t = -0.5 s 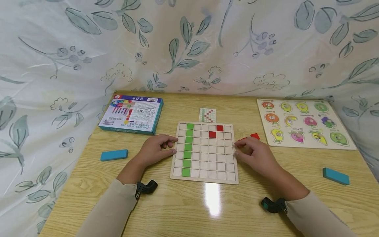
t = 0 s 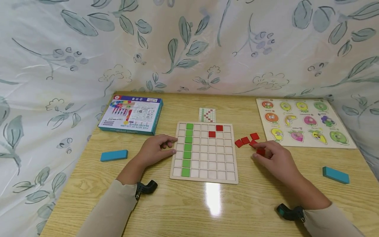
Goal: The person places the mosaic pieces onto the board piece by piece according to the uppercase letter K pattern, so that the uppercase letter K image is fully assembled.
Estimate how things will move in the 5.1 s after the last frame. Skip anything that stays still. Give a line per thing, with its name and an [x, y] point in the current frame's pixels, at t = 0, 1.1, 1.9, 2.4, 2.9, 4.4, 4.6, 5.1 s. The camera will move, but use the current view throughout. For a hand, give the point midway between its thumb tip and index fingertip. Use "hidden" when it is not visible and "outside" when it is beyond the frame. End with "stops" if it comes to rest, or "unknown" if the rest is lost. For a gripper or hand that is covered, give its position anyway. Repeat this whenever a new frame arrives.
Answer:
red square tile: [261, 151] [261, 152] [246, 144] [225, 140] [210, 139] [204, 141] stops
right hand: [255, 151] [262, 153] [247, 146] [225, 142] [210, 141] [204, 143] [205, 142] [215, 144]

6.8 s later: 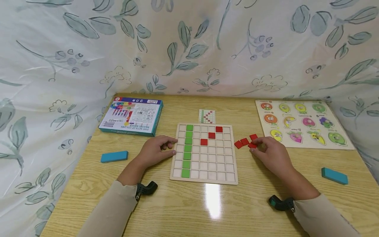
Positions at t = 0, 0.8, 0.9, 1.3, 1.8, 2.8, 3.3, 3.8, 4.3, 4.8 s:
red square tile: [252, 145] [251, 145] [251, 145] [246, 144] [236, 144] [209, 145] [198, 148] stops
right hand: [255, 147] [253, 146] [253, 145] [247, 145] [238, 145] [209, 146] [198, 148] [196, 149] stops

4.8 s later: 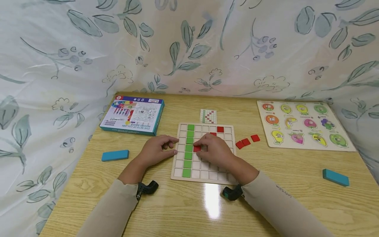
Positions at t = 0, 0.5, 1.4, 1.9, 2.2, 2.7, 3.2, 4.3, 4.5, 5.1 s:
red square tile: [246, 142] [246, 142] [246, 142] [246, 142] [246, 142] [248, 144] [248, 146] [229, 151] [223, 151] [209, 155]
right hand: [196, 150] [201, 149] [232, 147] [244, 143] [246, 143] [247, 144] [248, 146] [228, 152] [222, 153] [207, 155]

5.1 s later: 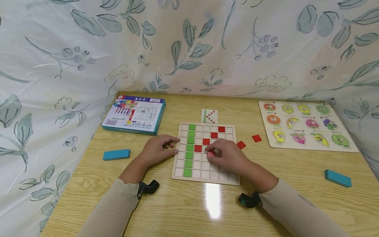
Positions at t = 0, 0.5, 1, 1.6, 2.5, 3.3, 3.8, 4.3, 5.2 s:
red square tile: [241, 145] [241, 145] [241, 145] [241, 145] [241, 145] [241, 145] [242, 148] [243, 148] [232, 155]
right hand: [208, 156] [204, 158] [204, 159] [206, 158] [234, 147] [242, 147] [244, 149] [245, 150] [233, 157]

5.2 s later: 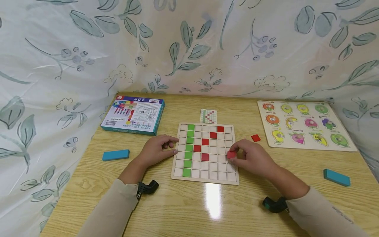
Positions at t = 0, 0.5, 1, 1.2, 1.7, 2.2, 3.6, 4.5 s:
red square tile: [232, 155] [221, 160] [214, 164] stops
right hand: [232, 157] [222, 162] [215, 166] [214, 168] [214, 169] [214, 169] [252, 141] [256, 141]

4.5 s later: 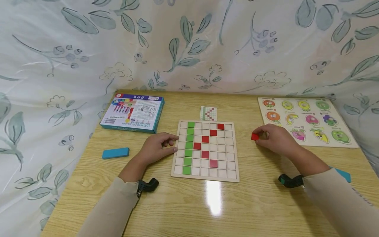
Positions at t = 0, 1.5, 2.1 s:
red square tile: [255, 136] [224, 172] [222, 173]
right hand: [257, 138] [225, 176] [223, 177]

